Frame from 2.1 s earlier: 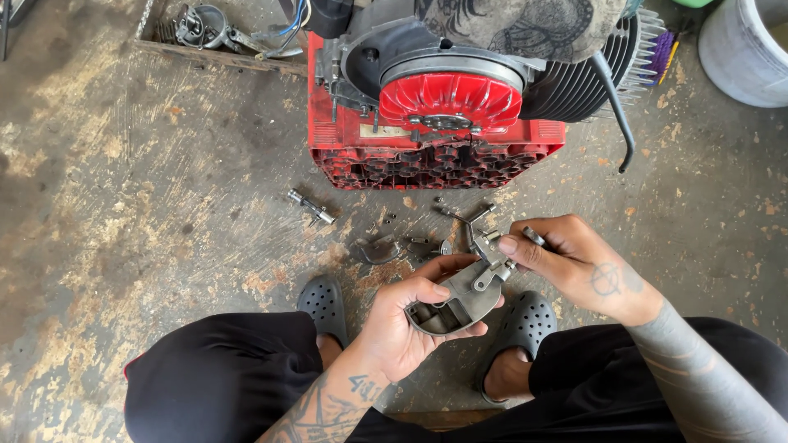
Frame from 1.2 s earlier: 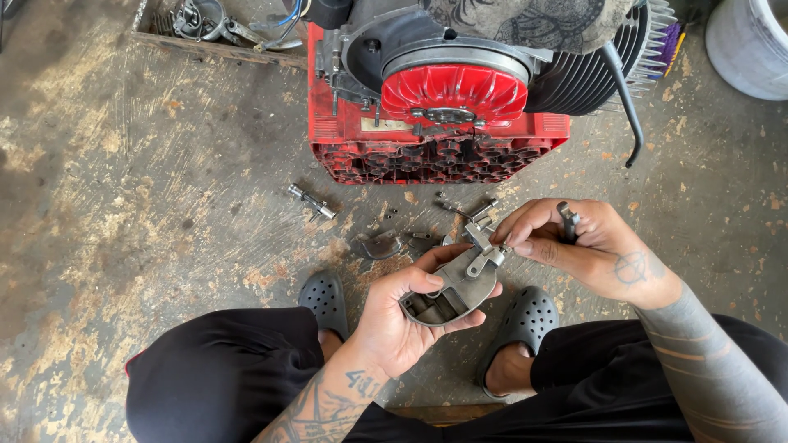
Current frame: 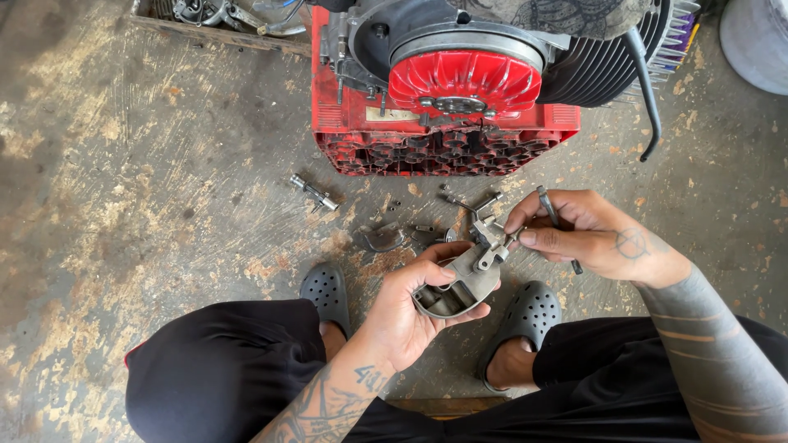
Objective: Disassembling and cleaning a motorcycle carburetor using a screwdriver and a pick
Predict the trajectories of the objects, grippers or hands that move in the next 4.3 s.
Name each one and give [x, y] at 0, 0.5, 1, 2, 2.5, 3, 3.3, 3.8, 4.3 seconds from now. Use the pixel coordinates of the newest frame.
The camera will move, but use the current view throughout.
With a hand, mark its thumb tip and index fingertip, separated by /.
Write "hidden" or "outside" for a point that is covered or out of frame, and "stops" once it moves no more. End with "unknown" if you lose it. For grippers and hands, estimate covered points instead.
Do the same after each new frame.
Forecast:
grey cast metal housing with lever: [462, 281] [372, 232] [340, 268] [398, 277] [455, 310] [478, 305] [479, 306] [482, 324] [479, 337]
slim metal socket driver: [558, 226] [491, 214] [513, 246] [513, 246] [513, 246] hidden hidden hidden hidden
dark open-end wrench: hidden hidden hidden [505, 241] [548, 277] [548, 279] [546, 278] [548, 273] [566, 204]
left hand: [442, 276]/[470, 245] [361, 235]/[365, 202] [323, 273]/[336, 244] [406, 315]/[397, 222] [449, 343]/[471, 265] [459, 326]/[496, 280] [466, 331]/[498, 280] [470, 359]/[500, 268] [447, 335]/[511, 293]
right hand: [528, 239]/[512, 237] [467, 230]/[473, 221] [434, 213]/[433, 211] [525, 259]/[493, 275] [571, 318]/[548, 267] [563, 312]/[540, 268] [558, 308]/[540, 271] [559, 298]/[522, 268] [541, 271]/[533, 245]

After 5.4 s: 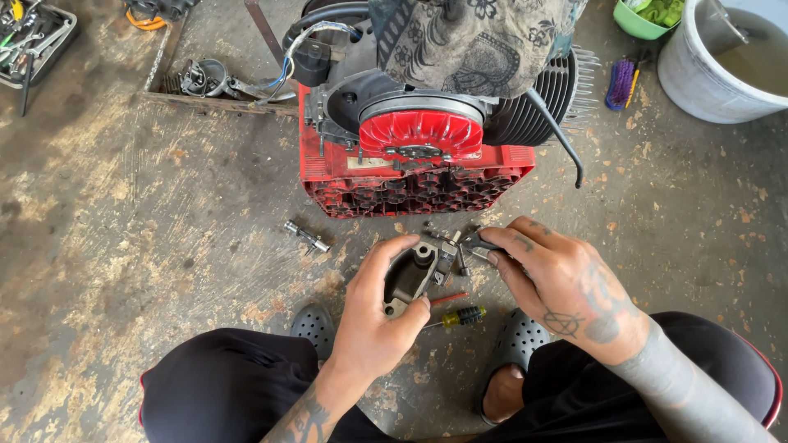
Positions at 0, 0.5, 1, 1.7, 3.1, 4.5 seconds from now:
grey cast metal housing with lever: [415, 276] [425, 280] [440, 316] [432, 297] [431, 309] [438, 319]
dark open-end wrench: [483, 242] [487, 249] [476, 242] [526, 225] [517, 234] [488, 235]
left hand: [419, 305]/[420, 241] [421, 315]/[429, 247] [419, 330]/[459, 283] [423, 327]/[444, 271] [420, 336]/[440, 285] [416, 335]/[450, 285]
right hand: [499, 262]/[486, 233] [490, 262]/[481, 237] [496, 267]/[478, 256] [501, 242]/[483, 228] [505, 249]/[491, 246] [492, 270]/[473, 253]

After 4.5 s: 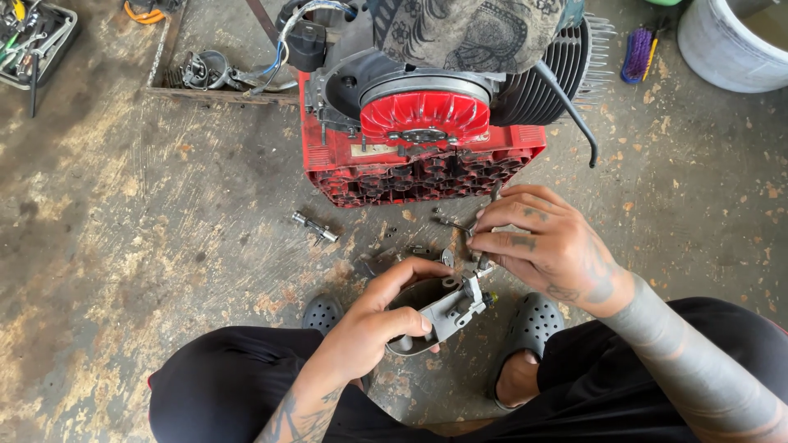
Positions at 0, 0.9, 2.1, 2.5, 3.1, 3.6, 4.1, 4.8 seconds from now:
grey cast metal housing with lever: [438, 311] [429, 286] [425, 314] [423, 287] [430, 305] [424, 295] [426, 291] [423, 289]
dark open-end wrench: [489, 224] [478, 253] [513, 218] [528, 254] [511, 254] [524, 246] [528, 261] [514, 265]
left hand: [415, 329]/[450, 277] [422, 317]/[436, 257] [403, 327]/[446, 282] [417, 320]/[433, 258] [414, 332]/[446, 269] [418, 332]/[439, 264] [426, 324]/[439, 252] [426, 322]/[438, 251]
right hand: [493, 260]/[473, 244] [485, 265]/[486, 239] [498, 266]/[478, 247] [500, 265]/[480, 240] [502, 270]/[490, 266] [523, 263]/[503, 242] [530, 279]/[508, 259] [503, 273]/[494, 251]

